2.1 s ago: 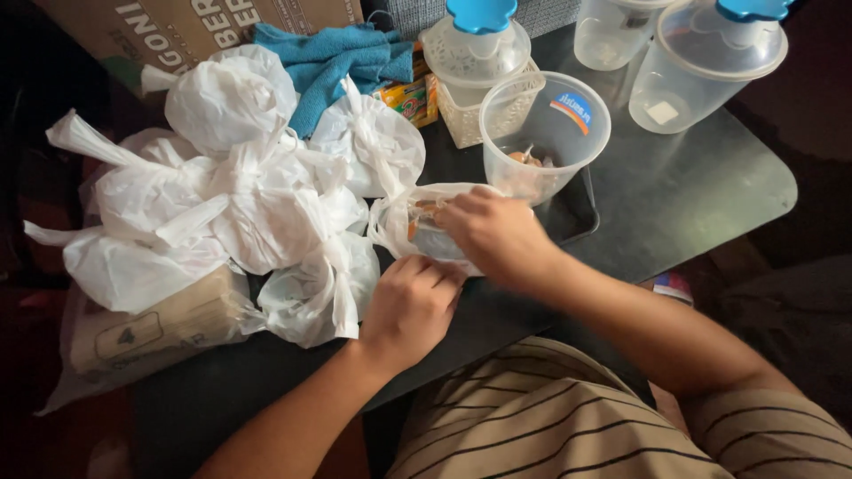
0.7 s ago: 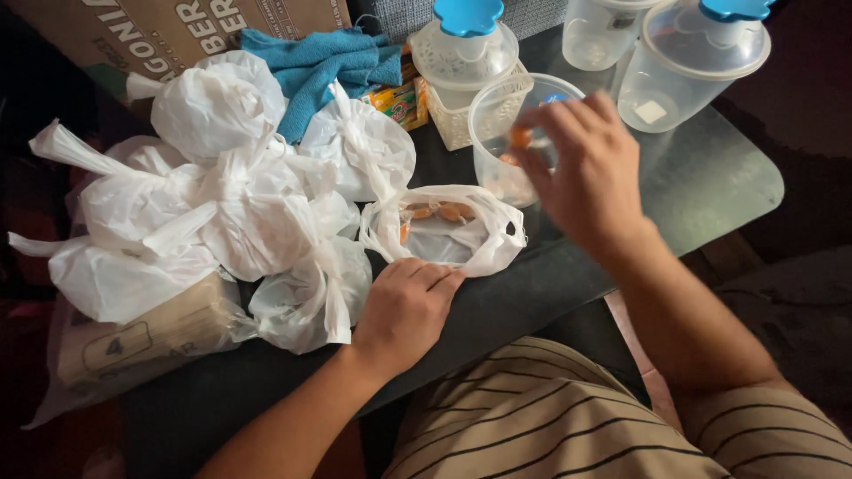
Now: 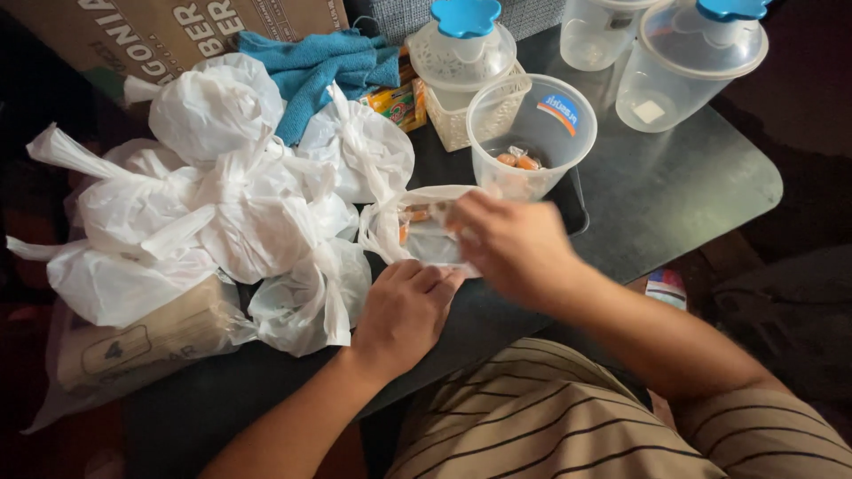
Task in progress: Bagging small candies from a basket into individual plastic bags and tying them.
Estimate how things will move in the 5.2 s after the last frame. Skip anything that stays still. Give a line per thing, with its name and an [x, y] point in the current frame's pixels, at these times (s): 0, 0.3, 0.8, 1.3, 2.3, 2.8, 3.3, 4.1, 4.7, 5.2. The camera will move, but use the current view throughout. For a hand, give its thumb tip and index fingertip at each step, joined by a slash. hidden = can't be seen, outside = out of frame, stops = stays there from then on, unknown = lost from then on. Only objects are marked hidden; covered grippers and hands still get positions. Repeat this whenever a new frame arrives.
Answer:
white plastic bag: [415, 226] [443, 231] [404, 226] [414, 228] [420, 227] [421, 227] [434, 230] [413, 223] stops
right hand: [468, 231]/[465, 227] [501, 176]/[498, 175] [447, 226]/[440, 229] [462, 208]/[458, 219] [470, 234]/[466, 237] [465, 231]/[464, 235] [483, 201]/[475, 214] [450, 233]/[440, 235] [468, 210]/[462, 220] [445, 239]/[441, 248]

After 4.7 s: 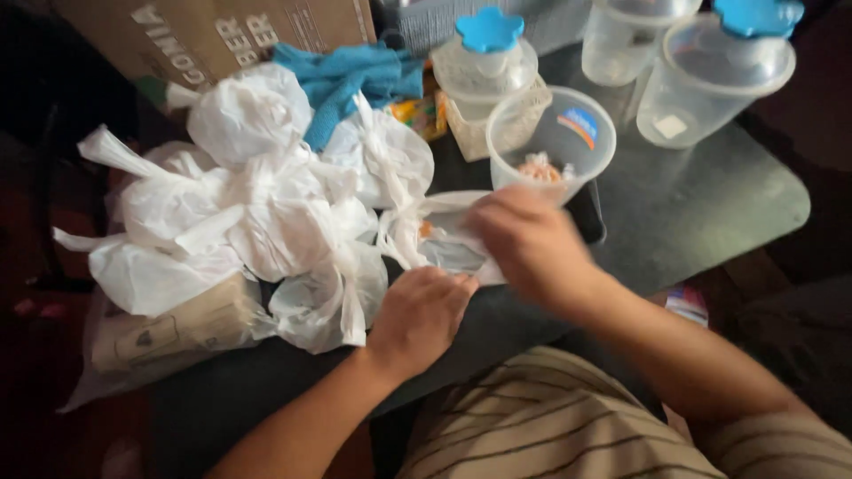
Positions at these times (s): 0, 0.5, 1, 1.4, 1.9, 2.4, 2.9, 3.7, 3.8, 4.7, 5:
white plastic bag: [429, 236] [426, 233] [458, 239] [440, 227] [455, 240] [462, 241] [467, 229] [477, 225] [475, 234] [630, 239] [563, 234]
wrapped orange candy: hidden [432, 254] [432, 254] [471, 217] [533, 158] hidden hidden hidden hidden hidden hidden
left hand: [471, 298]/[471, 295] [463, 297]/[464, 299] [465, 294]/[474, 289] [458, 295]/[464, 298] [460, 298]/[474, 285] [476, 297]/[480, 286] [521, 240]/[526, 203] [417, 151]/[417, 130] [414, 145]/[411, 125] [423, 165]/[424, 206] [352, 117]/[360, 172]
right hand: [484, 222]/[478, 231] [460, 249]/[456, 258] [548, 165]/[548, 156] [435, 259]/[443, 261] [541, 173]/[540, 167] [623, 189]/[623, 200] [612, 249]/[611, 250] [501, 277]/[510, 266] [515, 276]/[528, 272] [817, 241]/[793, 214] [729, 245]/[727, 243]

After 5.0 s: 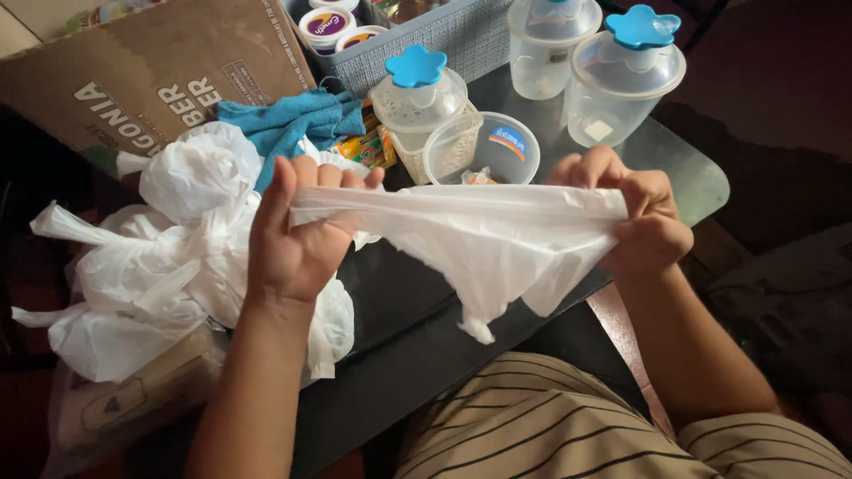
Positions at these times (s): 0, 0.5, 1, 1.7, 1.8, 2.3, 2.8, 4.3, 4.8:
white plastic bag: [486, 239] [369, 292] [355, 271] [498, 254] [511, 251] [513, 213] [449, 265] [459, 220] [471, 186]
left hand: [277, 161]/[296, 209] [244, 150]/[276, 189] [228, 168]/[263, 173] [326, 200]/[329, 216] [325, 198]/[334, 217] [407, 221]/[440, 210] [386, 202]/[426, 208] [301, 184]/[338, 167] [283, 143]/[316, 163]
right hand: [631, 230]/[634, 227] [472, 326]/[462, 300] [444, 342]/[426, 292] [644, 159]/[630, 174] [656, 158]/[639, 150] [617, 173]/[626, 154] [518, 254]/[498, 186] [584, 206]/[611, 204] [599, 167]/[624, 132]

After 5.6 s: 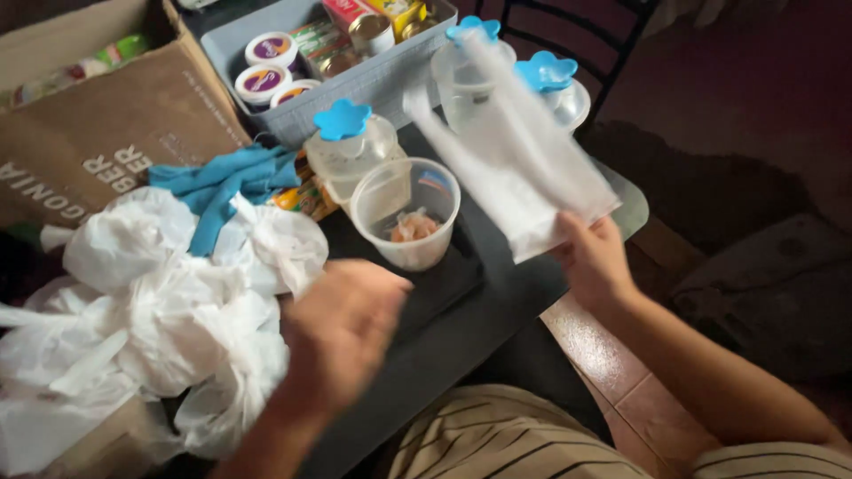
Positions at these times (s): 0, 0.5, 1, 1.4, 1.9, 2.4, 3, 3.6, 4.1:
white plastic bag: [526, 153] [516, 185] [508, 179] [501, 199] [490, 207] [450, 234] stops
white plastic bag of lollipops: [273, 246] [273, 246] [273, 246] [273, 246] [273, 246] [273, 246] [273, 256] [335, 316] [346, 309]
left hand: [404, 290]/[411, 289] [582, 312]/[542, 235] [599, 306]/[551, 247] [599, 293]/[543, 234] [595, 299]/[540, 234] [470, 311]/[473, 320] [254, 244]/[254, 252] [314, 283]/[309, 291] [312, 274]/[312, 275]
right hand: [559, 209]/[564, 194] [580, 235]/[590, 195] [467, 227]/[452, 207] [428, 179]/[416, 173] [436, 185]/[419, 168] [441, 145]/[424, 129] [425, 282]/[419, 293] [356, 278]/[358, 279] [386, 271]/[380, 275]

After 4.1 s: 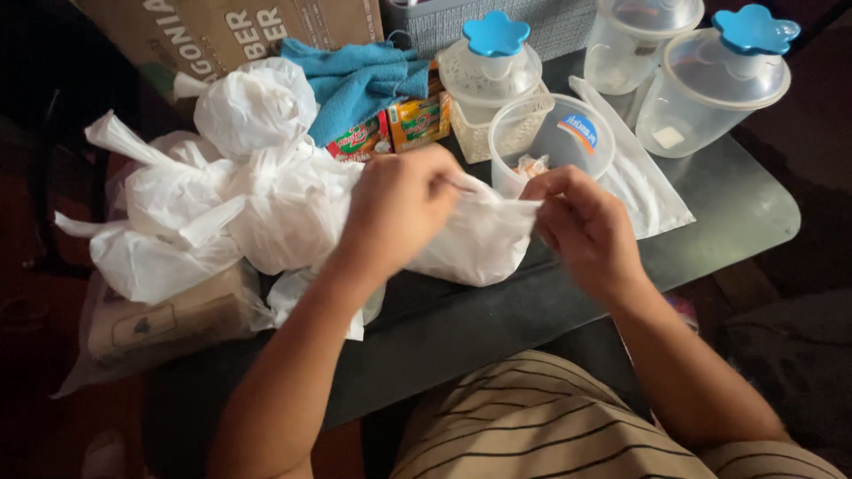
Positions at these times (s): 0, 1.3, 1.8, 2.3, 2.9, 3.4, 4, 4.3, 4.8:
white plastic bag of lollipops: [473, 233] [463, 244] [440, 226] [458, 231] [459, 232] [460, 232] [453, 236] [449, 235] [457, 234]
clear plastic jar with blue and orange label: [550, 144] [550, 144] [550, 144] [550, 144] [550, 144] [550, 144] [528, 172] [749, 126] [774, 175]
clear domed lid with blue flower knob: [491, 61] [491, 61] [491, 61] [491, 61] [517, 16] [553, 125] [538, 131] [811, 71] [823, 135]
left hand: [455, 186]/[452, 187] [428, 267]/[422, 227] [435, 181]/[426, 187] [432, 271]/[436, 182] [429, 273]/[438, 186] [428, 269]/[440, 185] [427, 263]/[432, 189] [419, 267]/[432, 188] [428, 266]/[435, 187]
right hand: [539, 203]/[532, 205] [498, 286]/[497, 227] [464, 270]/[483, 224] [558, 98]/[581, 87] [505, 42]/outside [547, 146]/[535, 74] [531, 192]/[601, 99] [748, 165]/outside [776, 195]/outside

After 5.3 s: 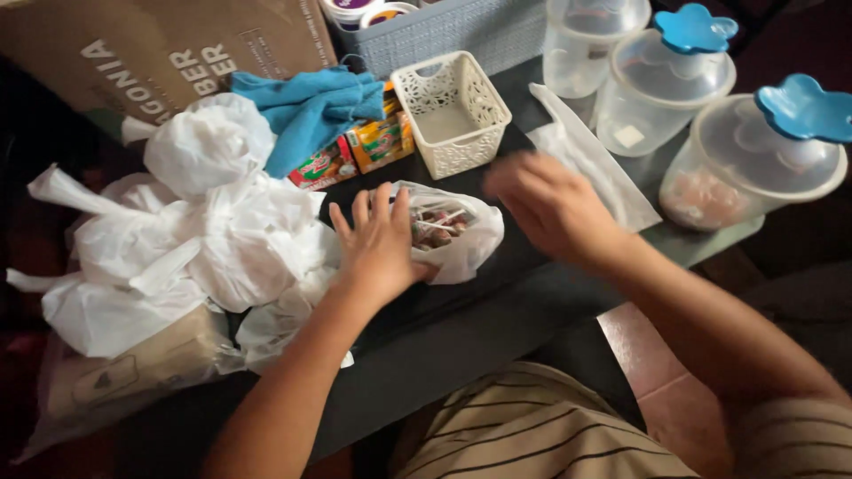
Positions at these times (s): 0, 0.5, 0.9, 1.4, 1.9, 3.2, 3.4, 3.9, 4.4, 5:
white plastic bag of lollipops: [449, 233] [434, 233] [406, 234] [425, 231] [424, 233] [410, 228] [421, 231] [427, 233] [412, 219] [425, 231]
white lattice basket: [451, 113] [474, 140] [480, 148] stops
reddish lollipop: hidden hidden hidden [480, 181] [455, 165] hidden hidden hidden hidden hidden
green lollipop: hidden hidden hidden hidden [512, 182] [464, 173] [464, 173] [464, 173] [464, 173] hidden
left hand: [428, 278]/[404, 193] [508, 290]/[517, 271] [459, 325]/[456, 295] [470, 326]/[460, 260] [468, 325]/[465, 270] [466, 329]/[465, 282] [465, 329]/[468, 277] [466, 341]/[470, 278] stops
right hand: [505, 196]/[492, 188] [501, 177]/[500, 176] [437, 238]/[413, 228] [496, 157]/[485, 149] [466, 180]/[475, 177] [438, 255]/[437, 255] [460, 226]/[445, 226] [485, 196]/[471, 199] [423, 251]/[416, 239] [458, 204]/[460, 208]

